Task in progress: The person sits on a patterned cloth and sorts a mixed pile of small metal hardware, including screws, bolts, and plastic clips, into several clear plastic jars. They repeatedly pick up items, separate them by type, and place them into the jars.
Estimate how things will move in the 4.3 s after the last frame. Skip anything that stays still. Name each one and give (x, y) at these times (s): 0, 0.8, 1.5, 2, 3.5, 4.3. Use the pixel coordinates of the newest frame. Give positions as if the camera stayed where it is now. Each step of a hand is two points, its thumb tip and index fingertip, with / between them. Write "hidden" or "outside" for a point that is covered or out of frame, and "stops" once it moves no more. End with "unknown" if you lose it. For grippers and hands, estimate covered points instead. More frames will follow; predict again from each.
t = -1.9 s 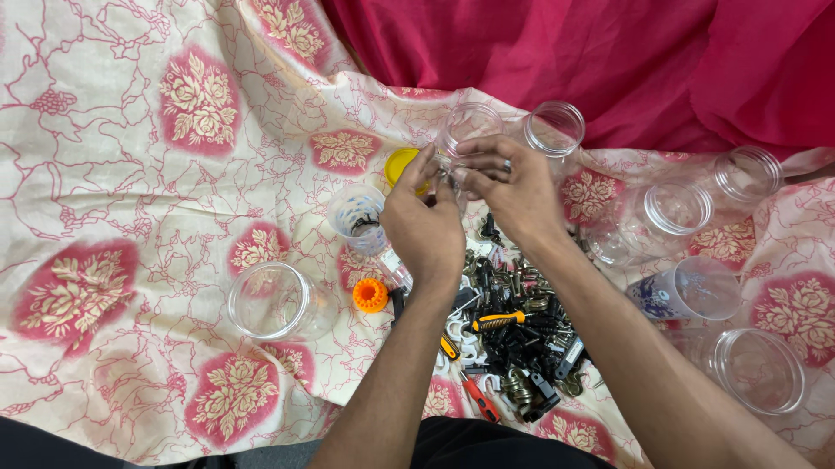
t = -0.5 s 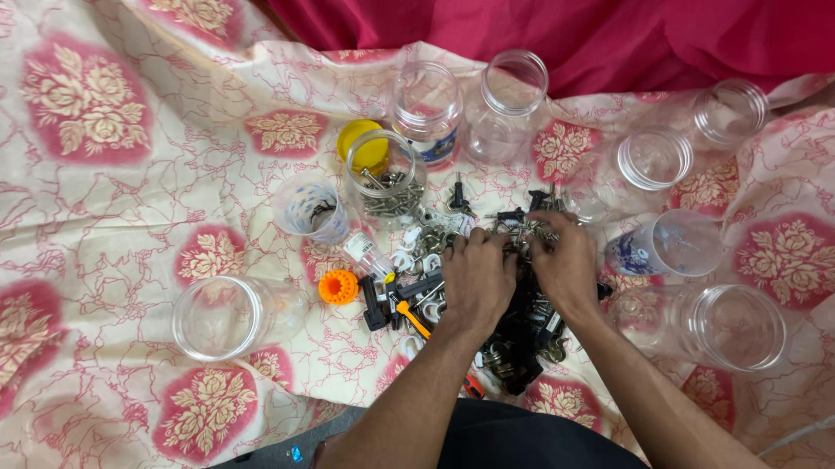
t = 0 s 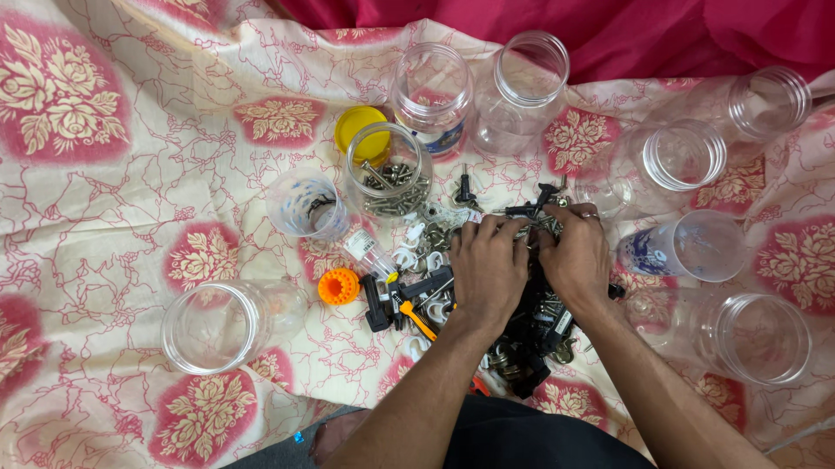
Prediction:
small silver screw: hidden (520, 235) (536, 217) (527, 216) (557, 247) (524, 190)
small silver screw: hidden hidden (564, 199) (547, 223) (571, 241) (540, 187)
left hand: (522, 242)/(522, 222) (525, 240)/(524, 224) (547, 213)/(549, 193) (530, 219)/(529, 207) (556, 259)/(553, 238) (525, 199)/(525, 148)
right hand: (543, 234)/(550, 205) (564, 224)/(557, 215) (580, 214)/(570, 198) (564, 224)/(553, 212) (578, 256)/(565, 238) (545, 198)/(543, 186)

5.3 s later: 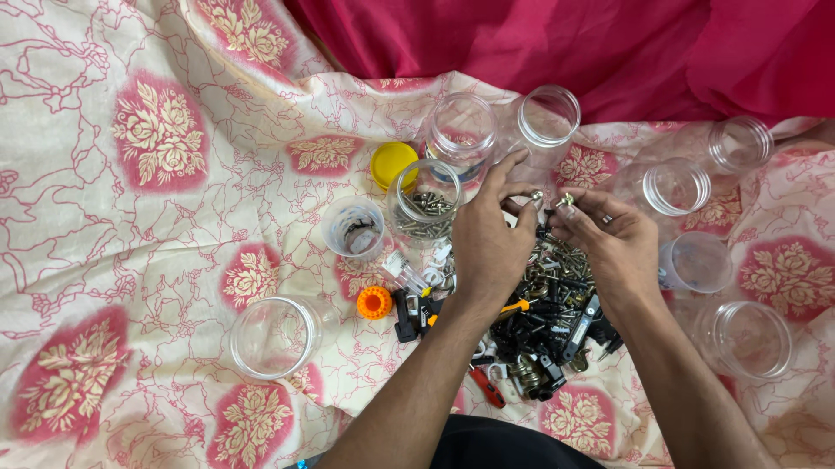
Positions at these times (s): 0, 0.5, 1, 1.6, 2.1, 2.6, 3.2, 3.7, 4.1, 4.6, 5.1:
small silver screw: (536, 195) (519, 187) hidden hidden hidden hidden hidden hidden hidden hidden hidden
small silver screw: (566, 199) (545, 183) hidden hidden hidden hidden hidden hidden hidden hidden hidden
small silver screw: hidden hidden hidden hidden hidden hidden hidden hidden hidden (600, 219) (617, 214)
left hand: (531, 206)/(522, 151) (521, 204)/(496, 151) (440, 191)/(413, 156) (568, 255)/(564, 229) (555, 292)/(548, 273) (551, 289)/(546, 276) (531, 262)/(543, 247) (545, 250)/(554, 244) (581, 227)/(581, 222) (602, 228)/(602, 214) (611, 228)/(614, 210)
right hand: (569, 206)/(562, 193) (547, 199)/(543, 180) (461, 190)/(452, 167) (593, 252)/(596, 235) (576, 256)/(582, 230) (568, 257)/(563, 245) (580, 253)/(571, 228) (574, 252)/(581, 246) (588, 238)/(584, 231) (623, 229)/(612, 205) (631, 235)/(632, 205)

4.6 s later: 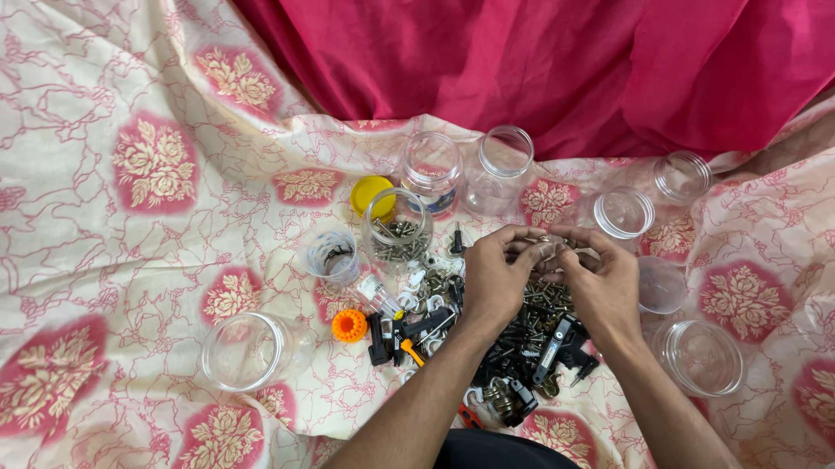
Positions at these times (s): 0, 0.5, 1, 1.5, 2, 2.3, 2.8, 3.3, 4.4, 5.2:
small silver screw: (541, 241) (553, 236) (557, 210) (548, 214) (539, 212) (478, 206) hidden hidden hidden hidden
small silver screw: (560, 246) (570, 239) (585, 222) (585, 221) (570, 215) (503, 207) hidden hidden hidden hidden
left hand: (543, 249)/(544, 237) (548, 248)/(551, 233) (553, 222)/(558, 198) (546, 224)/(543, 209) (540, 224)/(539, 201) (488, 211)/(483, 187) (397, 213)/(385, 201) (518, 244)/(507, 227) (517, 289)/(512, 268) (525, 259)/(526, 254)
right hand: (561, 249)/(553, 229) (567, 254)/(568, 228) (585, 234)/(613, 195) (586, 231)/(614, 198) (564, 233)/(577, 197) (500, 222)/(499, 195) (422, 211)/(419, 189) (529, 273)/(536, 244) (527, 260)/(534, 248) (529, 267)/(528, 260)

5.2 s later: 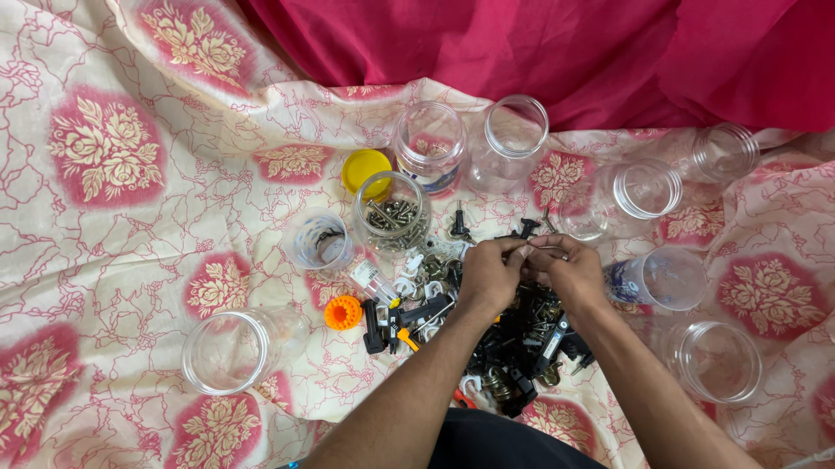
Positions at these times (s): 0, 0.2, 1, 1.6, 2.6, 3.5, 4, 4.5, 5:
small silver screw: hidden hidden hidden (503, 250) (535, 233) (529, 232) (524, 233) (519, 232) (525, 239)
small silver screw: hidden hidden hidden (531, 253) (555, 236) (559, 239) (557, 239) (550, 236) (548, 241)
left hand: (528, 248)/(529, 241) (521, 262)/(521, 253) (499, 248)/(498, 249) (502, 252)/(504, 247) (532, 242)/(527, 229) (532, 241)/(520, 233) (527, 244)/(515, 234) (520, 244)/(515, 228) (529, 247)/(516, 240)
right hand: (532, 253)/(531, 245) (538, 250)/(533, 247) (534, 275)/(534, 265) (530, 259)/(530, 242) (553, 247)/(552, 224) (555, 251)/(562, 221) (553, 250)/(558, 226) (549, 255)/(554, 227) (543, 256)/(552, 228)

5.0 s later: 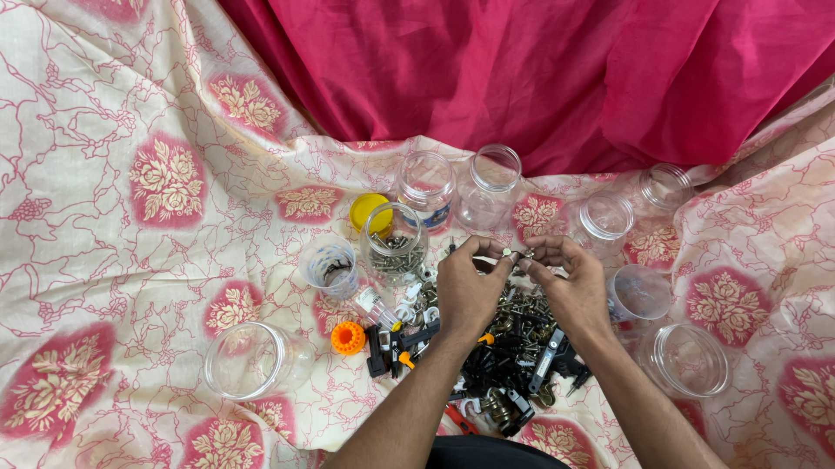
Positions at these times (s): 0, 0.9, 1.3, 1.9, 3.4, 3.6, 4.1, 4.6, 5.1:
small silver screw: (508, 251) (384, 206) hidden hidden hidden hidden hidden hidden hidden
small silver screw: (527, 254) (406, 208) hidden hidden hidden hidden hidden hidden hidden
left hand: (512, 257)/(500, 253) (391, 216)/(378, 193) (401, 215)/(389, 192) (507, 298)/(500, 288) (484, 293)/(488, 280) (482, 291)/(483, 265) stops
right hand: (524, 267)/(529, 244) (411, 217)/(402, 201) (422, 221)/(413, 207) (520, 296)/(512, 272) (510, 295)/(515, 287) (531, 283)/(535, 264) (524, 271)/(525, 242) (517, 270)/(523, 244) (519, 274)/(516, 247)

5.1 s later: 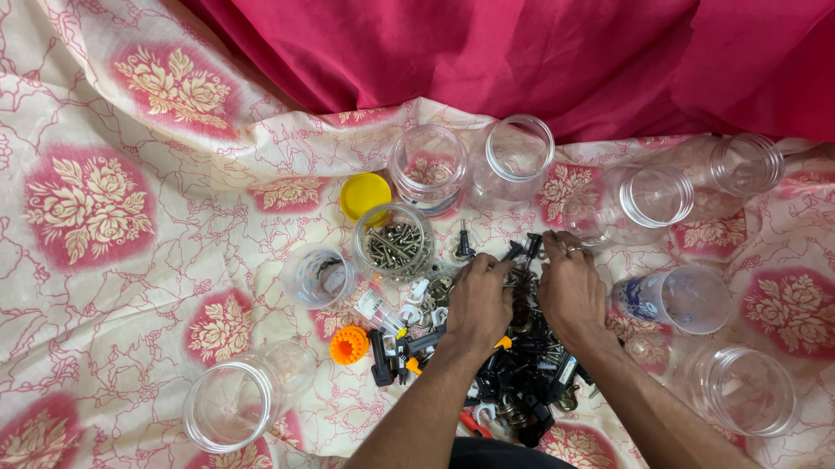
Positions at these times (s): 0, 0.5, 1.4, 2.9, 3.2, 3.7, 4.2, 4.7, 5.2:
small silver screw: hidden hidden hidden (551, 266) (562, 268) (600, 244) (620, 237) (611, 239) (576, 237)
small silver screw: hidden hidden hidden (584, 266) (591, 272) (642, 253) (664, 245) (643, 242) (626, 241)
left hand: (507, 293)/(511, 262) (507, 295)/(513, 264) (512, 297)/(516, 267) (556, 274)/(551, 263) (559, 283)/(560, 262) (595, 255)/(608, 225) (606, 253)/(627, 200) (594, 251)/(611, 196) (568, 253)/(570, 198)
right hand: (550, 270)/(548, 235) (550, 273)/(545, 258) (573, 277)/(562, 259) (591, 269)/(581, 267) (595, 276)/(591, 276) (635, 266)/(638, 231) (649, 261)/(675, 212) (637, 251)/(689, 226) (615, 252)/(648, 233)

